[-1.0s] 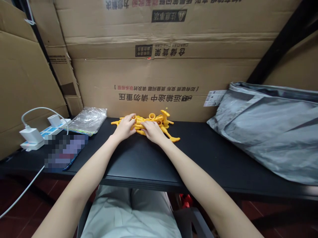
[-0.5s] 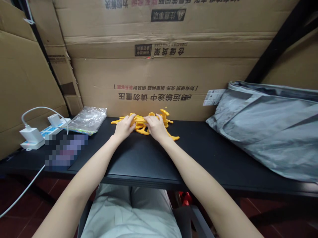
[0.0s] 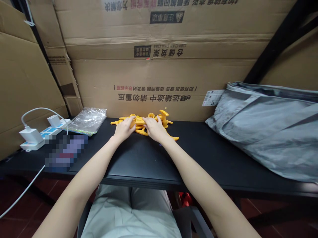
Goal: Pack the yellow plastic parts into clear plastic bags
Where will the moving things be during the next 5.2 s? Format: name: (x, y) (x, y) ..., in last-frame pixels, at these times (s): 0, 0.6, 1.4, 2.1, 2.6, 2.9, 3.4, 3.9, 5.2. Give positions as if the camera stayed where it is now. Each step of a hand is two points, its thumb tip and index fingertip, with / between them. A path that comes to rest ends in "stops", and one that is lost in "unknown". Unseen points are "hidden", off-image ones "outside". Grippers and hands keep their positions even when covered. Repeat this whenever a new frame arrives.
yellow T-shaped plastic part: (115, 123) (115, 123) (123, 115) (111, 119) stops
yellow T-shaped plastic part: hidden hidden hidden hidden (163, 112) (180, 117) (178, 120) (171, 118) hidden
left hand: (134, 125)/(135, 118) (133, 125)/(134, 119) (123, 121)/(127, 120) (109, 122)/(111, 122) unknown
right hand: (146, 125)/(142, 120) (148, 125)/(146, 122) (143, 128)/(142, 125) (144, 128)/(142, 125) (159, 112)/(161, 110) (178, 115)/(180, 115) (175, 120)/(178, 119) (169, 121)/(170, 118) (164, 119)/(164, 112)

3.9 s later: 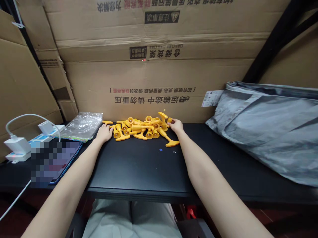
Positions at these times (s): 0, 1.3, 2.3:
left hand: (112, 128)/(110, 127) (120, 116)/(121, 113) (130, 125)/(131, 119)
right hand: (168, 123)/(169, 120) (163, 123)/(163, 115) (144, 126)/(141, 121)

